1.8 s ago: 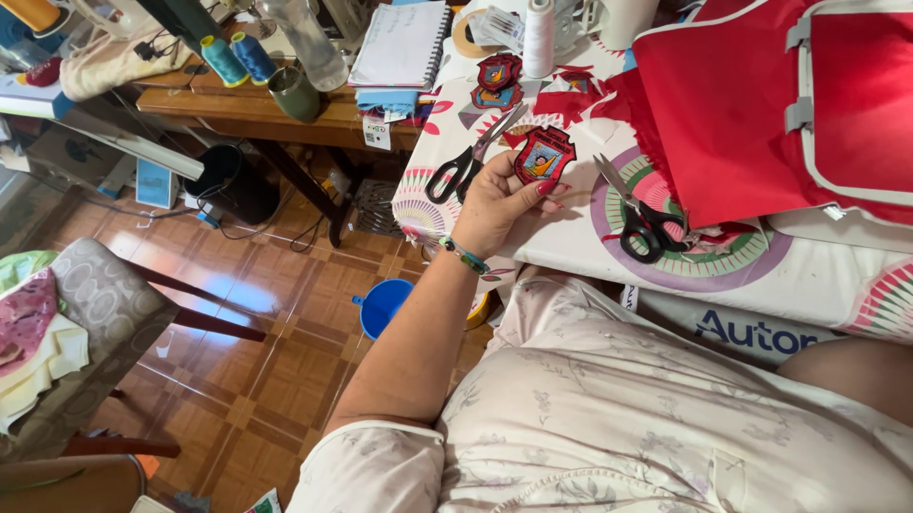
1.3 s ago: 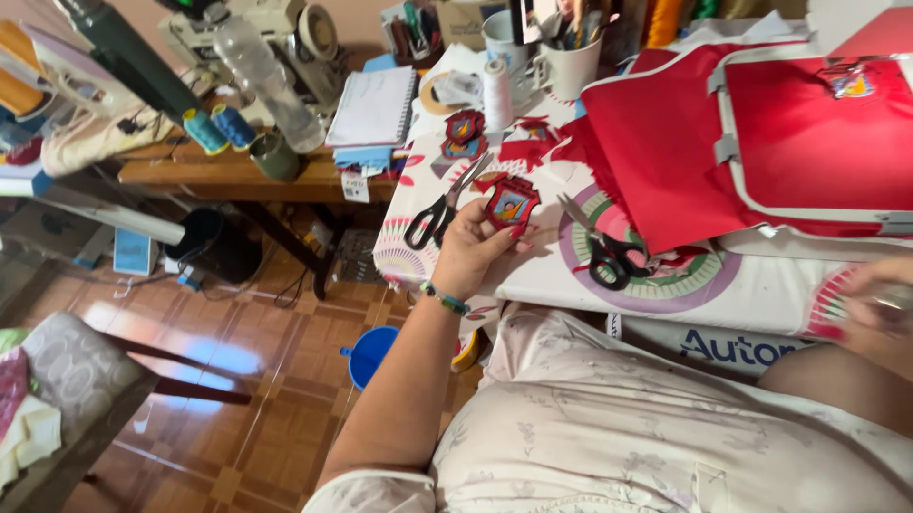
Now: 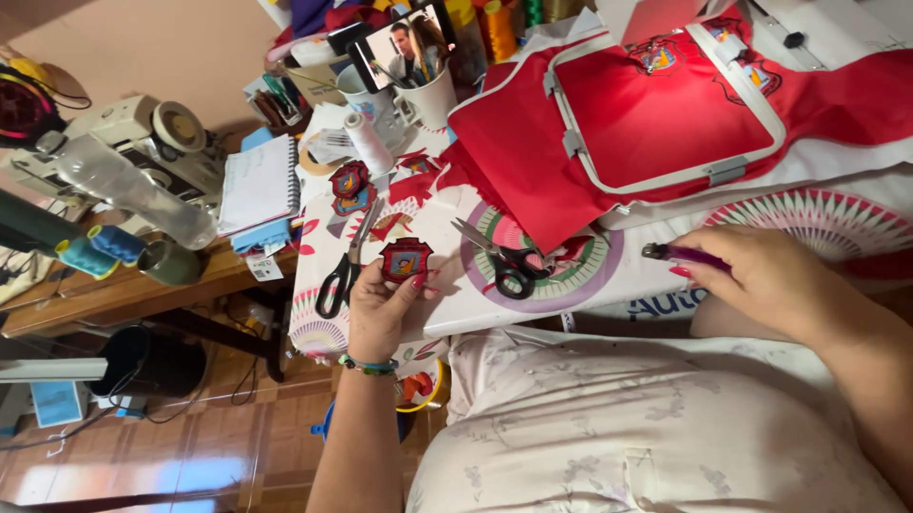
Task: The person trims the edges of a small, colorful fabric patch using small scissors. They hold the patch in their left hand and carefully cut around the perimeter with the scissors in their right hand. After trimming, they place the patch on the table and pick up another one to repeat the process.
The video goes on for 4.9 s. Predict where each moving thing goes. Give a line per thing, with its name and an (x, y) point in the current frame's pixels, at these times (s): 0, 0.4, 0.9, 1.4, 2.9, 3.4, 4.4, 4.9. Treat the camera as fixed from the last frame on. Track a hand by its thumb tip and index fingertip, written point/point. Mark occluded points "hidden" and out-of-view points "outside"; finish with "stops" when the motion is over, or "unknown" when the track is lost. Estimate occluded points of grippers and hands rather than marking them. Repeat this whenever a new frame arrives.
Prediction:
red embroidered shield patch: (405, 261) (405, 262) (430, 258) (438, 268) stops
purple lighter: (685, 255) (652, 248) (631, 244) (675, 282) (430, 373) stops
left hand: (420, 280)/(417, 262) (421, 279)/(417, 264) (420, 266)/(420, 276) (420, 327)/(428, 331) (392, 368)/(408, 381) (417, 376)/(425, 381) (416, 393)/(412, 393) (417, 395)/(414, 393)
right hand: (686, 270)/(677, 247) (637, 260)/(633, 246) (611, 260)/(625, 253) (675, 289)/(658, 272) (438, 378)/(421, 369) (437, 373)/(427, 366) (455, 375)/(429, 367) (457, 371)/(431, 366)

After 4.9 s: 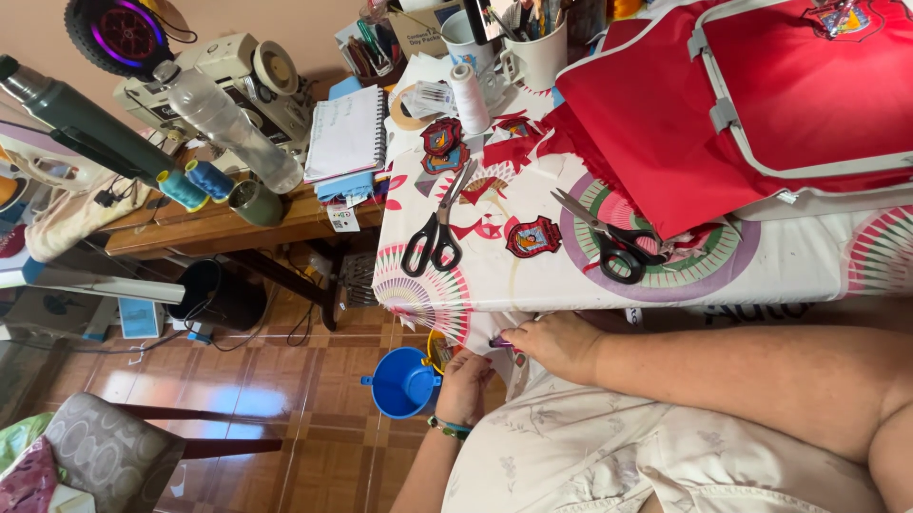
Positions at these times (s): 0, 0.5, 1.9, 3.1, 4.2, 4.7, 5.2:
purple lighter: (502, 342) (501, 341) (530, 336) (558, 345) (550, 347) (551, 358) (583, 251)
left hand: (488, 361)/(486, 359) (491, 356)/(487, 358) (486, 343)/(490, 350) (493, 335)/(483, 333) (464, 350)/(468, 355) (432, 350)/(425, 343) (507, 252)/(499, 237)
right hand: (533, 344)/(506, 335) (533, 346)/(505, 336) (542, 341)/(535, 333) (551, 355)/(545, 345) (552, 358)/(538, 342) (560, 379)/(539, 362) (585, 266)/(568, 249)

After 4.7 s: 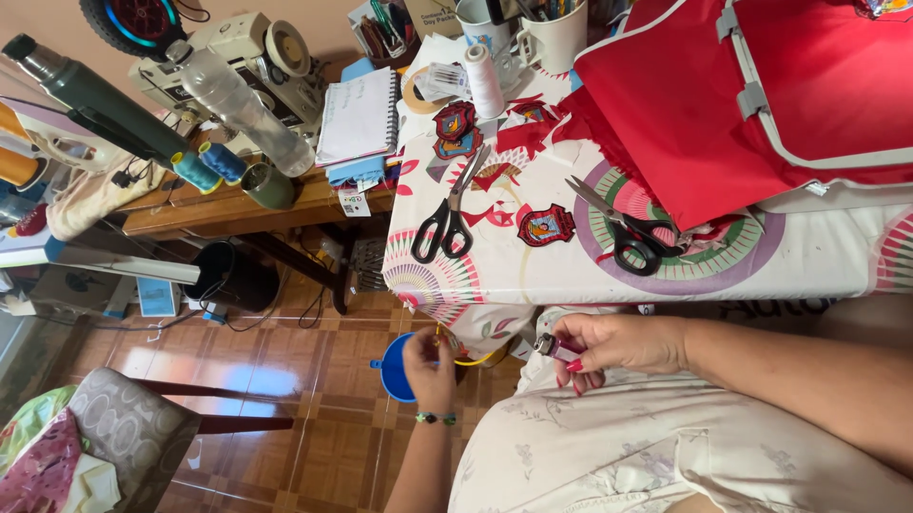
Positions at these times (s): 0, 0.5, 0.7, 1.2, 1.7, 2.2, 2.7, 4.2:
red embroidered shield patch: (545, 225) (545, 225) (549, 226) (551, 224) (500, 189) (505, 197) (516, 217) (538, 210)
purple lighter: (561, 351) (598, 244) (624, 242) (635, 256) (551, 212) (560, 199) (564, 208) (583, 189)
left hand: (442, 338)/(435, 332) (520, 243)/(512, 228) (551, 237)/(529, 198) (552, 235)/(534, 229) (491, 205)/(493, 195) (502, 210)/(497, 204) (493, 212)/(510, 225) (551, 246)/(549, 234)
right hand: (570, 371)/(549, 354) (600, 259)/(582, 241) (615, 260)/(604, 243) (636, 252)/(606, 242) (534, 171)/(535, 213) (528, 192)/(542, 203) (527, 216)/(542, 219) (543, 184)/(558, 191)

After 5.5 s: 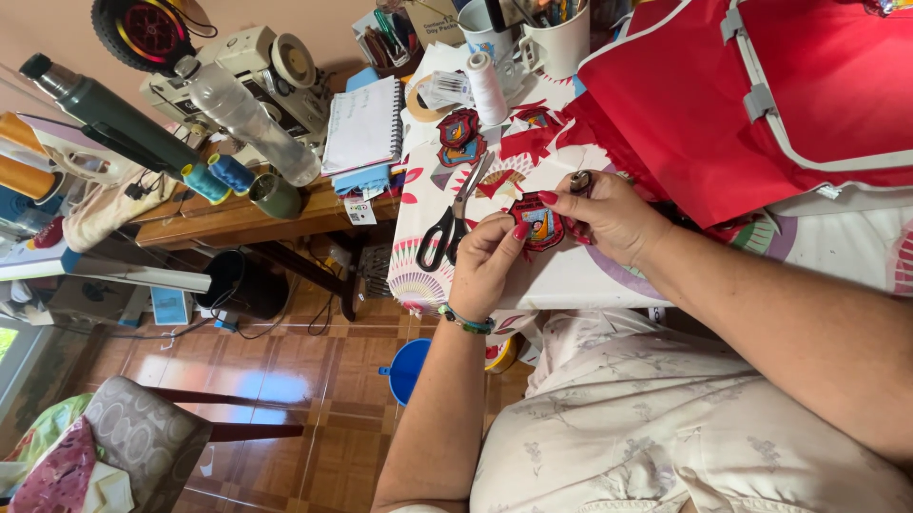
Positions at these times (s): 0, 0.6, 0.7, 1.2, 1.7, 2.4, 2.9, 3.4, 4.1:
red embroidered shield patch: (538, 222) (537, 209) (526, 201) (498, 196) (503, 198) (508, 198) (500, 196) (506, 193) (517, 197)
purple lighter: (581, 200) (582, 189) (577, 197) (543, 226) (541, 224) (544, 220) (554, 212) (566, 194) (568, 201)
left hand: (524, 227)/(530, 244) (522, 224)/(526, 221) (509, 219)/(509, 213) (497, 221)/(494, 226) (503, 223)/(497, 225) (503, 222)/(497, 224) (498, 220)/(500, 224) (494, 216)/(501, 219) (467, 211)/(507, 221)
right hand: (539, 197)/(554, 205) (549, 175)/(557, 187) (565, 157)/(555, 187) (523, 198)/(527, 232) (528, 200)/(526, 230) (533, 194)/(526, 225) (549, 165)/(543, 229) (549, 188)/(550, 199) (544, 205)/(549, 205)

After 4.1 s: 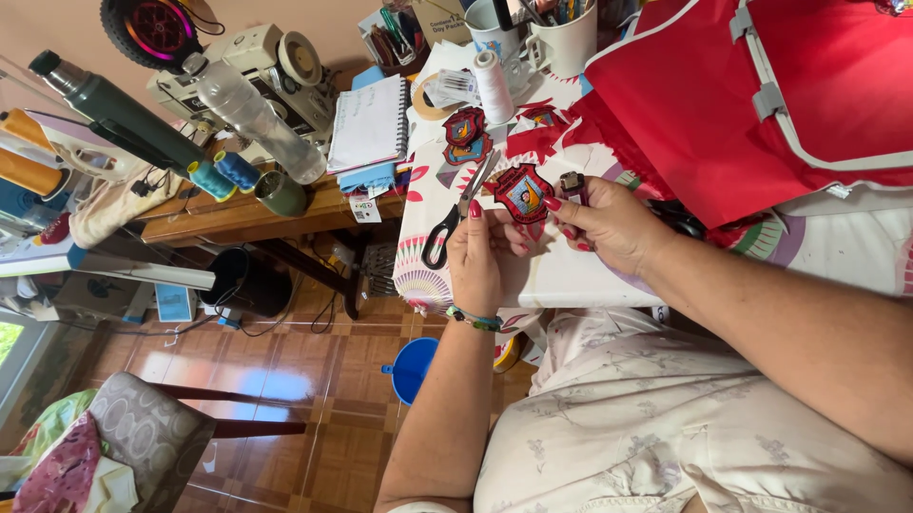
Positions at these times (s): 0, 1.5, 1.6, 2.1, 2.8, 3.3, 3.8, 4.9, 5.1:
red embroidered shield patch: (522, 195) (515, 200) (521, 214) (531, 209) (544, 216) (545, 221) stops
purple lighter: (573, 200) (573, 201) (580, 198) (589, 196) stops
left hand: (473, 208)/(512, 219) (508, 215)/(512, 227) (500, 214)/(518, 229) (491, 208)/(531, 232) (534, 239)/(535, 235) (541, 243)/(540, 238) (531, 235)/(539, 235) (543, 238)/(532, 214) (538, 238)/(530, 224)

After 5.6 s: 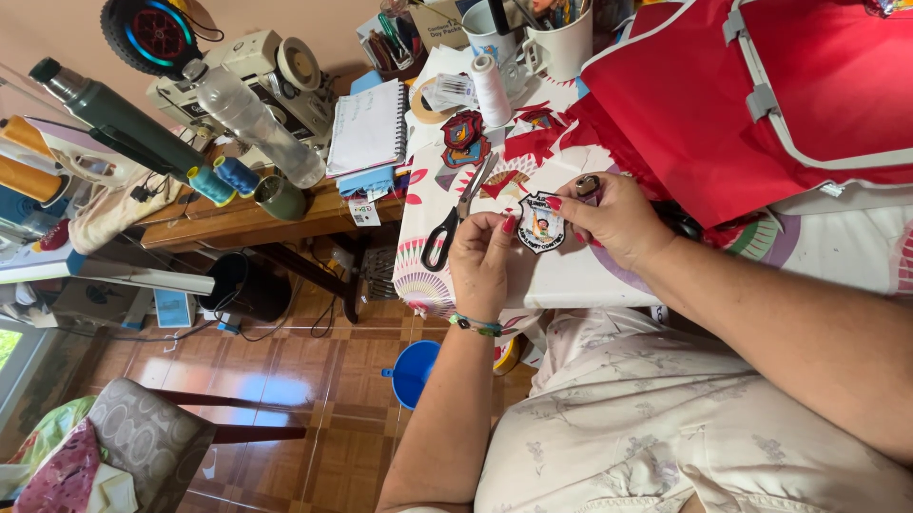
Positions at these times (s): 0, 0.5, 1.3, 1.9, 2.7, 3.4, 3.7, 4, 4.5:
red embroidered shield patch: (541, 222) (547, 231) (547, 244) (545, 243) (534, 246) (532, 246) (531, 245) (529, 238) (532, 234)
purple lighter: (586, 194) (575, 197) hidden hidden hidden hidden hidden hidden (555, 262)
left hand: (507, 218)/(506, 223) (522, 223)/(501, 215) (528, 228)/(518, 205) (513, 236)/(505, 220) (512, 234)/(489, 215) (513, 234)/(489, 217) (515, 234)/(490, 217) (507, 229)/(480, 217) (488, 225)/(470, 223)
right hand: (553, 203)/(556, 198) (561, 215)/(567, 196) (566, 236)/(548, 227) (566, 238)/(549, 231) (545, 236)/(541, 234) (538, 236)/(540, 232) (537, 231)/(540, 230) (544, 224)/(540, 217) (560, 272)/(535, 248)

